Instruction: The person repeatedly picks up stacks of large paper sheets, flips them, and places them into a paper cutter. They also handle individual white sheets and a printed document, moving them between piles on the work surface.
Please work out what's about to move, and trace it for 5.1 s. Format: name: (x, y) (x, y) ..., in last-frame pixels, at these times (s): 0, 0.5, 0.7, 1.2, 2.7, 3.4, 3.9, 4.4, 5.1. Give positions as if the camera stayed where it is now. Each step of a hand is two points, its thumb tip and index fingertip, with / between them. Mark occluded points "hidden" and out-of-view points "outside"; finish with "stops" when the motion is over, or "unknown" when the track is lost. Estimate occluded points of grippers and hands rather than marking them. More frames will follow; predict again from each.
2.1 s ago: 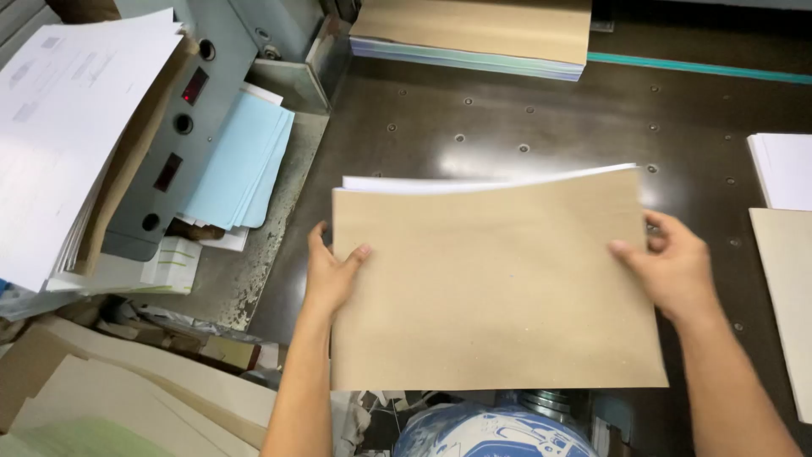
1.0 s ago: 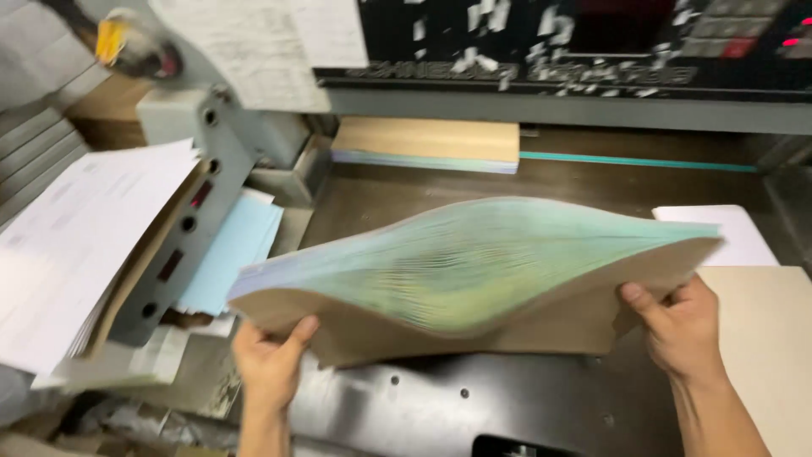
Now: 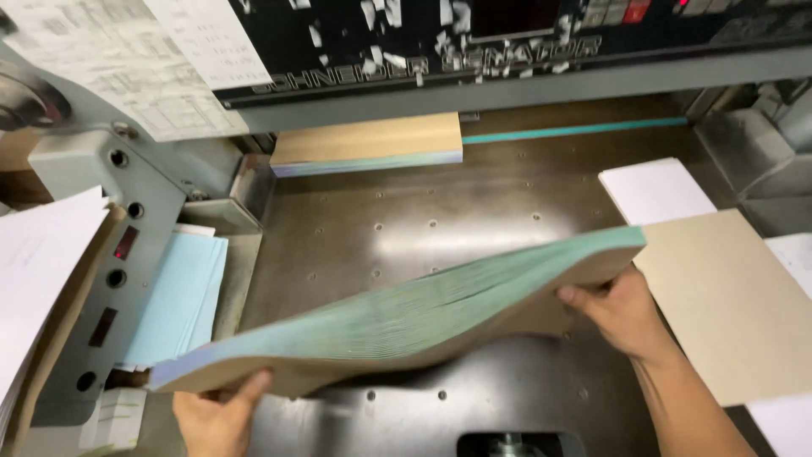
large paper stack with brown cover: (412, 317) (415, 280) (397, 318) (391, 327) (344, 344) (333, 267) (337, 318) (357, 312) (349, 311)
left hand: (266, 376)/(238, 346) (236, 294)/(207, 280) (314, 247)/(314, 245) (322, 354)/(298, 373) (230, 372)/(236, 363) (204, 407)/(213, 392) (211, 445)/(153, 396) (227, 432)/(201, 404) (232, 385)/(218, 359)
right hand: (562, 283)/(565, 266) (527, 322)/(522, 301) (466, 350)/(462, 338) (469, 370)/(465, 364) (388, 262)/(387, 264) (450, 275)/(452, 255) (451, 310)/(448, 253) (461, 290)/(467, 257) (430, 277)/(429, 257)

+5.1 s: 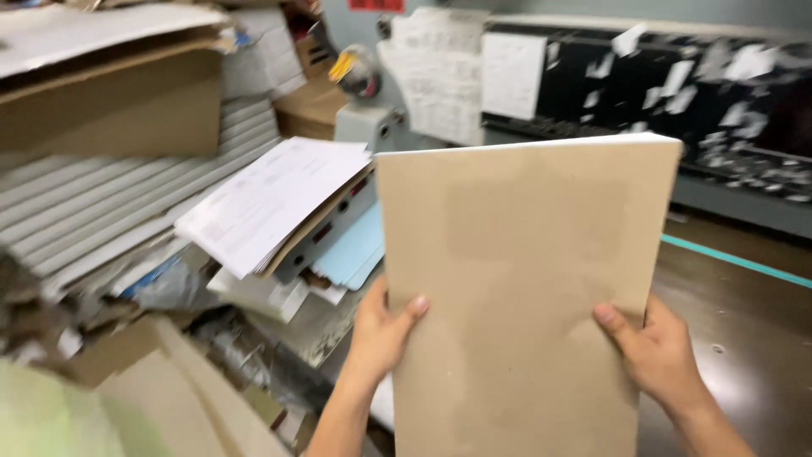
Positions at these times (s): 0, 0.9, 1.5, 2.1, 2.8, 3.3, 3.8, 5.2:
large paper stack with brown cover: (520, 298) (492, 371) (504, 372) (543, 295) (543, 312) (538, 284) (497, 356) (543, 327)
left hand: (424, 298)/(416, 278) (421, 318)/(414, 325) (420, 311)/(419, 310) (422, 339)/(418, 311) (431, 349)/(414, 310) (436, 343)/(423, 313) outside/(442, 441) (386, 318)/(376, 289)
right hand: (600, 309)/(599, 297) (527, 299)/(532, 282) (559, 312)/(551, 303) (634, 353)/(634, 348) (628, 360)/(635, 327) (621, 317)/(636, 297) (543, 323)/(547, 300) (718, 379)/(726, 367)

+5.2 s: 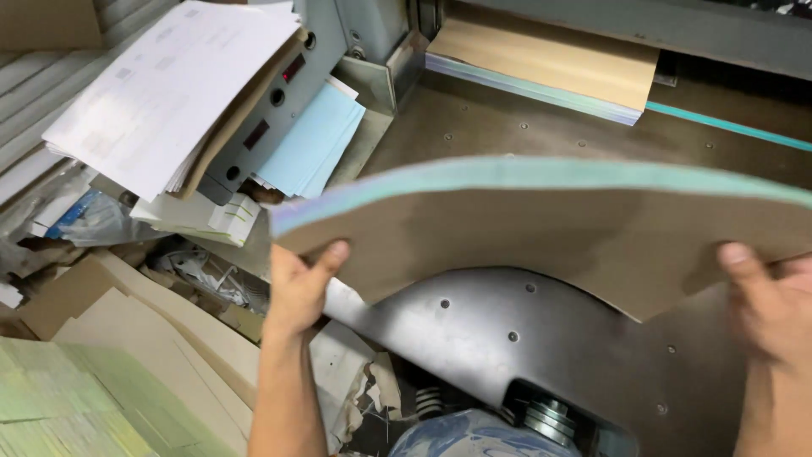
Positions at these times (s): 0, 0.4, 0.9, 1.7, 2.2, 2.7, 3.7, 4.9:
large paper stack with brown cover: (533, 226) (540, 227) (537, 223) (498, 254) (497, 243) (493, 244) (491, 254) (475, 289)
brown kraft cover sheet: hidden hidden hidden hidden hidden (493, 244) (500, 242) (546, 269)
left hand: (348, 241)/(331, 208) (365, 232)/(349, 204) (373, 236)/(355, 211) (393, 220)/(373, 208) (414, 215)/(369, 185) (418, 218)/(374, 186) (394, 189)/(373, 190) (384, 213)/(382, 219)
right hand: (722, 255)/(729, 240) (699, 238)/(717, 201) (689, 249)/(705, 230) (605, 239)/(611, 225) (595, 240)/(620, 226) (547, 339)/(539, 298) (585, 314)/(578, 307) (623, 208)/(627, 205)

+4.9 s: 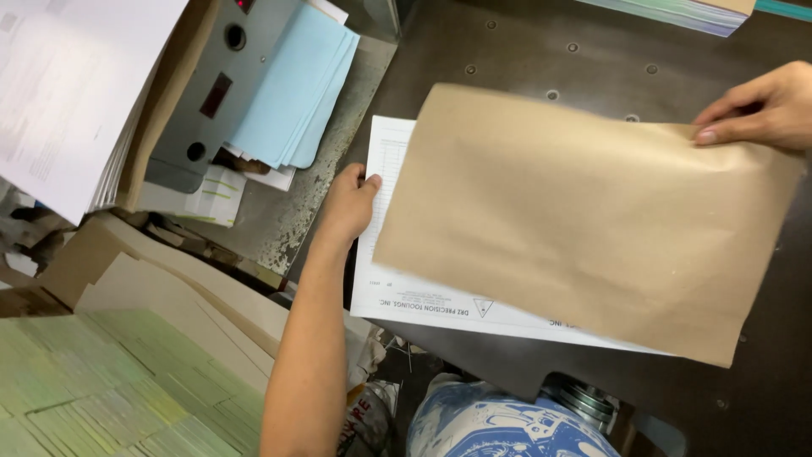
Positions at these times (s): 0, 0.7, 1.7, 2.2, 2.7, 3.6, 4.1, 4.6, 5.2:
large paper stack with brown cover: (495, 260) (527, 224) (526, 206) (594, 224) (602, 214) (596, 233) (556, 235) (525, 225) (523, 231)
brown kraft cover sheet: (584, 216) (529, 204) hidden hidden hidden hidden hidden hidden hidden
left hand: (376, 174)/(376, 179) (382, 180)/(374, 176) (364, 210)/(351, 180) (364, 304)/(314, 239) (368, 270)/(334, 229) (360, 256)/(329, 221) (374, 203)/(354, 178) (407, 193)/(338, 159) (413, 192)/(346, 159)
right hand: (700, 134)/(706, 127) (568, 202)/(589, 151) (740, 130)/(733, 106) outside outside outside (751, 239)/(789, 192) (680, 197)/(729, 158) (573, 163)/(594, 131)

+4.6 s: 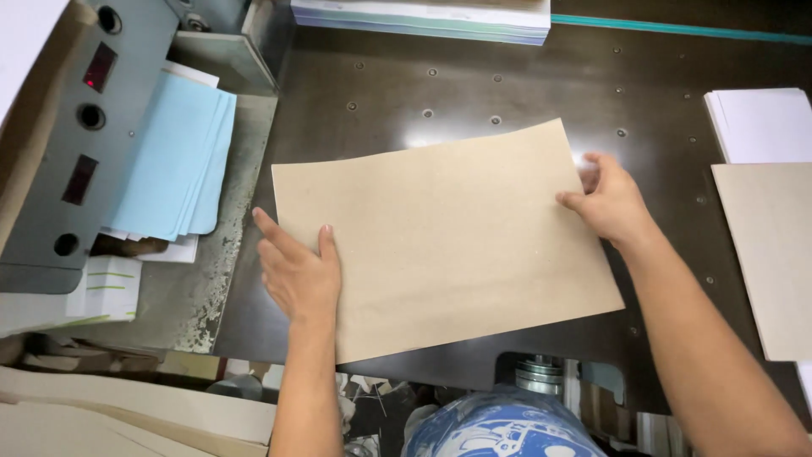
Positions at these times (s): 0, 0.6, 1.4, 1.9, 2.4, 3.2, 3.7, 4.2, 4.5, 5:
large paper stack with brown cover: (444, 241) (443, 246) (448, 282) (457, 317) (524, 231) (573, 167) (547, 145) (493, 232) (486, 283) (514, 311)
left hand: (331, 233)/(254, 212) (337, 232)/(263, 210) (324, 282)/(228, 285) (387, 403)/(383, 385) (319, 284)/(260, 230) (386, 306)/(360, 257) (374, 298)/(351, 249) (416, 174)/(409, 152) (470, 200)/(463, 183) outside/(495, 439)
right hand: (555, 194)/(579, 159) (470, 181)/(480, 153) (382, 225)/(363, 220) (407, 249)/(392, 231) (746, 200)/(758, 96) (707, 259)/(728, 213) (684, 270)/(686, 209) (573, 311)/(568, 281) (561, 339)/(557, 320) (550, 385)/(550, 359)

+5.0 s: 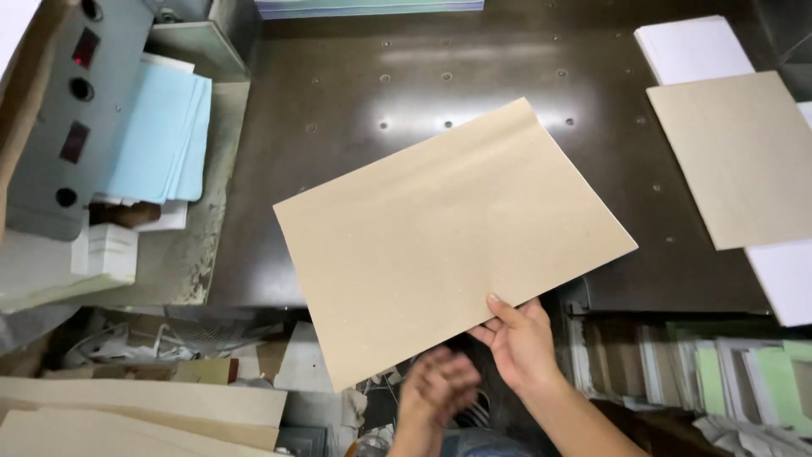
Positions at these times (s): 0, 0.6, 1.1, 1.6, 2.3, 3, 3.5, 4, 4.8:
large paper stack with brown cover: (450, 235) (448, 273) (419, 116) (364, 17) (350, 4) (338, 0) (351, 5) (350, 5) (365, 9)
left hand: (446, 382)/(454, 353) (382, 373)/(377, 351) (331, 202)/(328, 187) (284, 52)/(297, 48) outside outside outside outside/(256, 15) outside/(261, 15)
right hand: (491, 292)/(492, 273) (539, 321)/(526, 304) (512, 175)/(520, 146) (430, 51)/(435, 34) outside outside outside/(409, 11) (440, 6)/outside outside

